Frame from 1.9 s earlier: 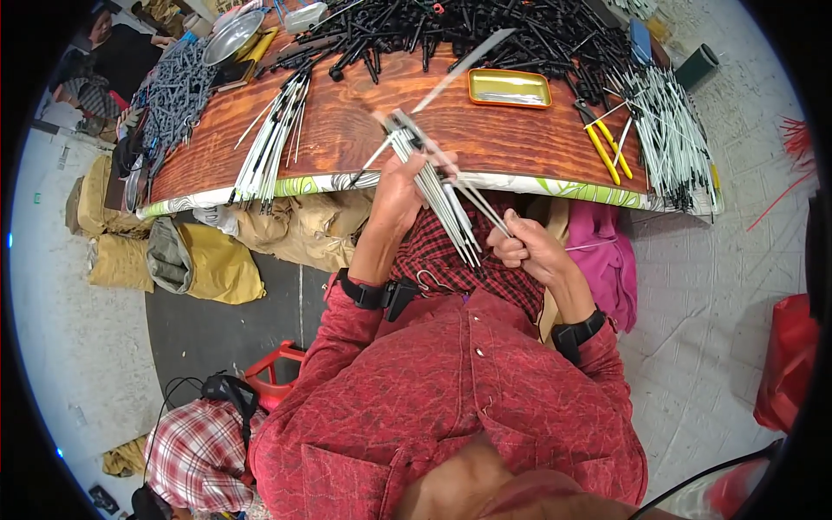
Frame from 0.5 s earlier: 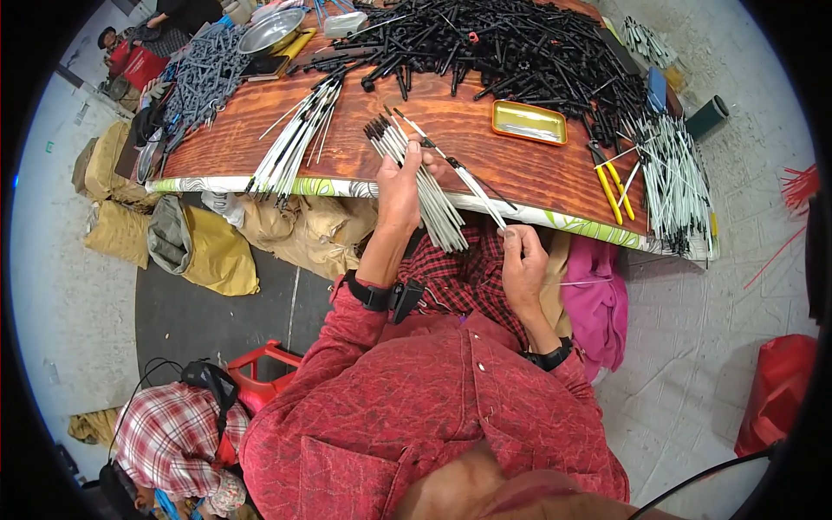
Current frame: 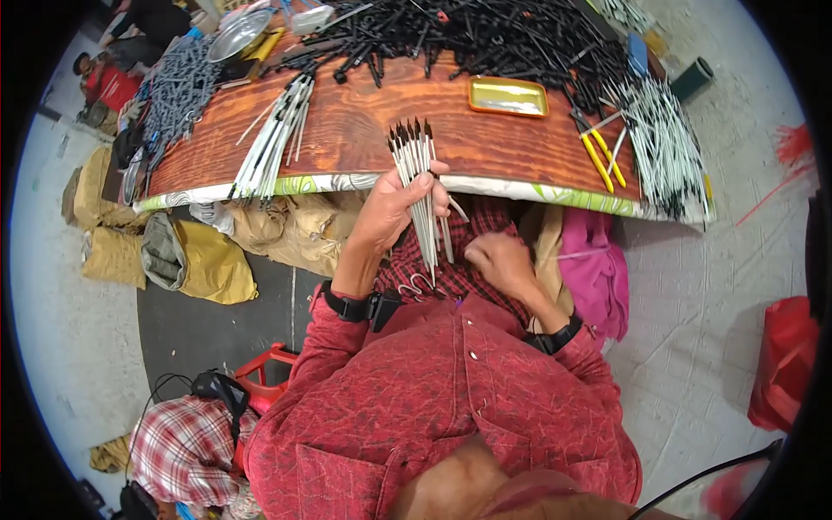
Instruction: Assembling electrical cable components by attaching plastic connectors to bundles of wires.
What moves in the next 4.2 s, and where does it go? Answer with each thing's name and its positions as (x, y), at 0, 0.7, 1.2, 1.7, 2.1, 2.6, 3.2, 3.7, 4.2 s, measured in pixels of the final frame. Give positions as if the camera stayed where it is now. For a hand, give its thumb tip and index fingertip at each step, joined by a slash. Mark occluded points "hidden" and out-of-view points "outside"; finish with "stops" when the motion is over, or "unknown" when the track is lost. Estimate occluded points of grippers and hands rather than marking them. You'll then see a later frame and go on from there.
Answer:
bundle of white rods with black tips: (420, 192) (438, 214) (442, 222) (444, 227) (442, 227) (444, 228) (435, 222) (436, 206) (432, 212)
left hand: (424, 173)/(441, 164) (453, 211)/(466, 205) (460, 218)/(473, 218) (456, 209)/(474, 214) (457, 213)/(473, 217) (459, 222)/(473, 226) (437, 214)/(457, 223) (446, 184)/(458, 188) (453, 192)/(463, 195)
right hand: (474, 241)/(473, 244) (468, 198)/(466, 189) (460, 203)/(461, 202) (461, 205)/(459, 200) (462, 208)/(460, 199) (466, 206)/(458, 189) (442, 269)/(425, 215) (428, 243)/(423, 227) (459, 165)/(451, 151)

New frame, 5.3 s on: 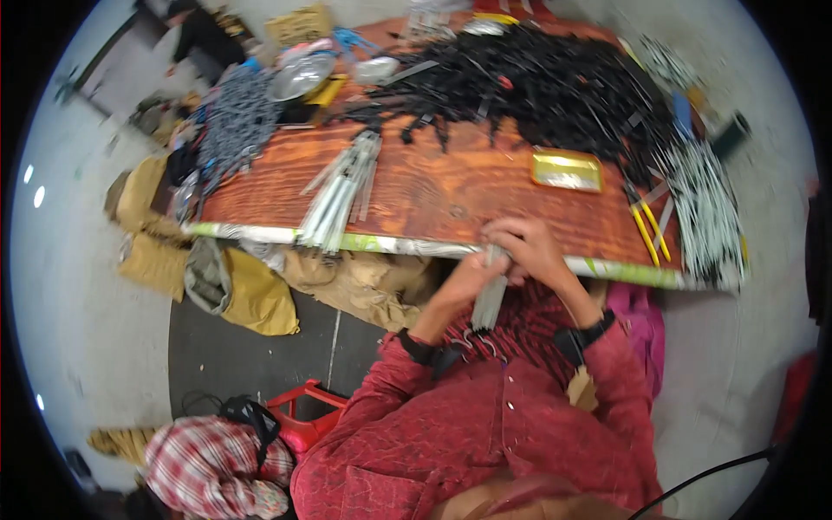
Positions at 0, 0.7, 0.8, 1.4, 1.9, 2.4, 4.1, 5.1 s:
thin metal wire pin: hidden hidden hidden (563, 170) (536, 213) (521, 234) (518, 231) (508, 233)
right hand: (497, 238)/(489, 236) (568, 174)/(570, 171) (567, 175)/(570, 173) (572, 166)/(575, 165) (552, 217)/(541, 207) (548, 247)/(527, 232) (540, 238)/(522, 226) (530, 238)/(512, 227)

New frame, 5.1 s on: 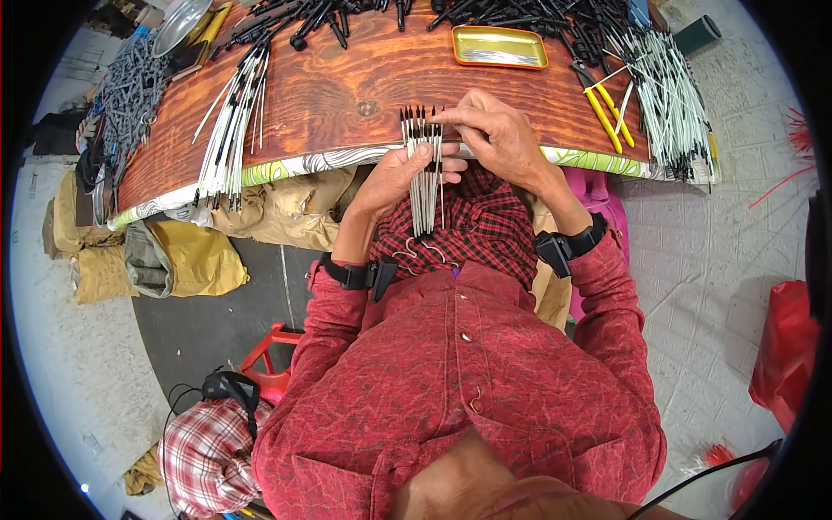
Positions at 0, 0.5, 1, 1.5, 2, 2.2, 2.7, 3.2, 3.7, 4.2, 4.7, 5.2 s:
bundle of white rods with black tips: (422, 172) (423, 171) (422, 172) (423, 172) (423, 172) (422, 172) (422, 173) (422, 173) (412, 190) (410, 210) (397, 196) (379, 197)
thin metal wire pin: (434, 123) (432, 124) (431, 123) (428, 125) (426, 125) (425, 126) (425, 128) (418, 127) hidden hidden hidden hidden
left hand: (430, 145)/(454, 149) (432, 145)/(455, 148) (432, 145)/(455, 148) (430, 143)/(453, 148) (427, 143)/(451, 151) (426, 144)/(451, 151) (424, 144)/(449, 151) (425, 148)/(445, 154) (420, 180)/(433, 188) (404, 199)/(414, 209) (406, 198)/(417, 210) (365, 212)/(353, 224)
right hand: (464, 126)/(439, 116) (464, 128)/(439, 117) (458, 127)/(437, 118) (449, 127)/(434, 120) (443, 127)/(431, 122) (444, 128)/(431, 123) (440, 129)/(431, 125) (431, 130)/(422, 120) (461, 149)/(449, 124) (428, 227)/(408, 192) (412, 241)/(394, 214) (400, 236)/(392, 206)

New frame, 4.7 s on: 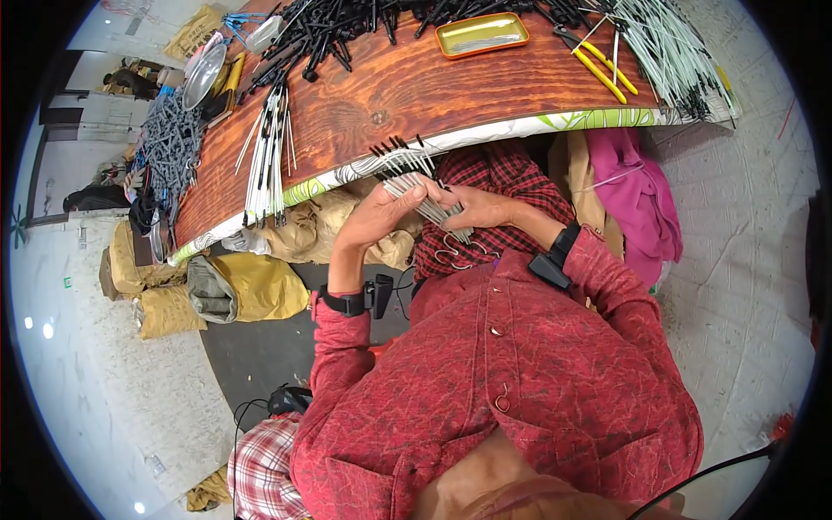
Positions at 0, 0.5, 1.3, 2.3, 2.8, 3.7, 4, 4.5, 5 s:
bundle of white rods with black tips: (421, 190) (410, 197) (437, 190) (438, 202) (440, 205) (440, 201) stops
thin metal wire pin: hidden hidden hidden (474, 172) (451, 187) (450, 201) (450, 197) (449, 187) hidden
left hand: (421, 185)/(437, 196) (397, 211)/(390, 224) (443, 189)/(450, 200) (450, 197)/(460, 207) (455, 204)/(462, 209) (460, 213)/(466, 214) (460, 210)/(466, 211) stops
right hand: (447, 233)/(428, 210) (436, 230)/(427, 204) (451, 164)/(434, 137) (435, 167)/(412, 156) (436, 181)/(409, 172) (458, 186)/(456, 172) (455, 182)/(454, 171) (459, 179)/(447, 163) (459, 188)/(438, 172)

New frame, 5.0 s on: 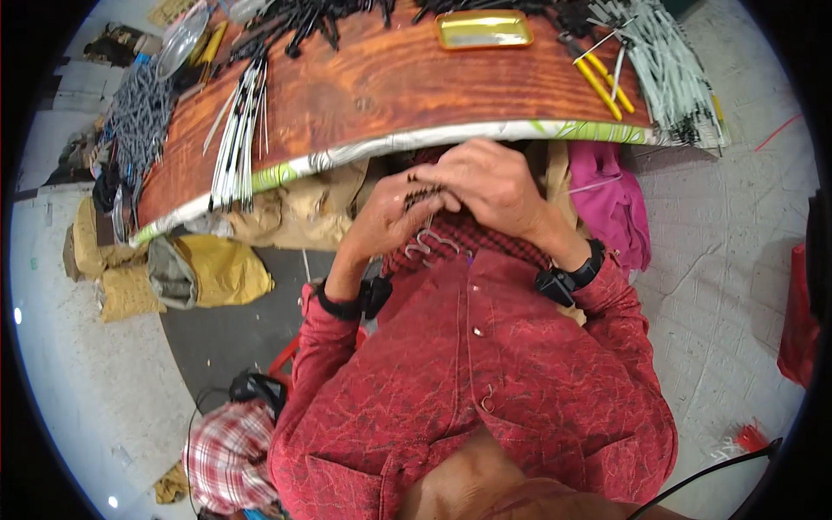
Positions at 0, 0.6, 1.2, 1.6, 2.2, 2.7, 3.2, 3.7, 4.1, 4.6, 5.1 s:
bundle of white rods with black tips: (424, 195) (418, 205) (413, 197) (412, 199) (413, 196) (417, 204) (422, 207) (432, 210) (429, 206) (428, 209) (430, 198)
thin metal wire pin: hidden hidden hidden hidden (473, 51) (440, 192) (443, 196) (455, 197) (447, 190) (447, 196) (440, 186)
right hand: (445, 189)/(426, 172) (438, 196)/(401, 167) (468, 62)/(459, 50) (470, 34)/(475, 32) (465, 64)/(463, 63) (461, 190)/(445, 186) (460, 195)/(452, 195) (468, 198)/(466, 202) (474, 187)/(467, 181) (463, 200)/(465, 195) (458, 188)/(461, 188)

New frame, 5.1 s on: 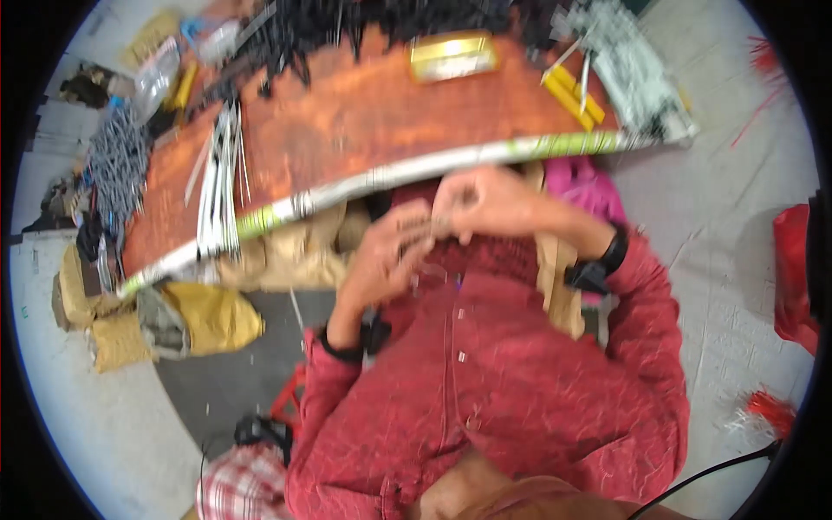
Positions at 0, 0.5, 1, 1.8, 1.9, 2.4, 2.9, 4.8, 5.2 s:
bundle of white rods with black tips: (415, 238) (407, 227) (380, 228) (350, 219) (342, 225) (341, 245) (335, 257) (330, 286) (339, 286)
thin metal wire pin: (424, 226) (417, 217) (410, 209) (385, 206) (378, 212) hidden hidden hidden hidden
thin metal wire pin: hidden hidden hidden hidden hidden (351, 214) (335, 231) (313, 264) (330, 262)
left hand: (429, 244)/(434, 229) (420, 222)/(435, 215) (392, 226)/(409, 220) (362, 221)/(379, 212) (355, 230)/(372, 219) (357, 249)/(378, 240) (327, 258)/(346, 244) (317, 278)/(333, 264) (333, 276)/(346, 264)
right hand: (441, 226)/(444, 225) (447, 162)/(448, 159) (443, 49)/(446, 49) (347, 5)/(359, 1) outside (382, 201)/(358, 202) (378, 224)/(353, 221) (360, 258)/(333, 248) (364, 262)/(335, 246)

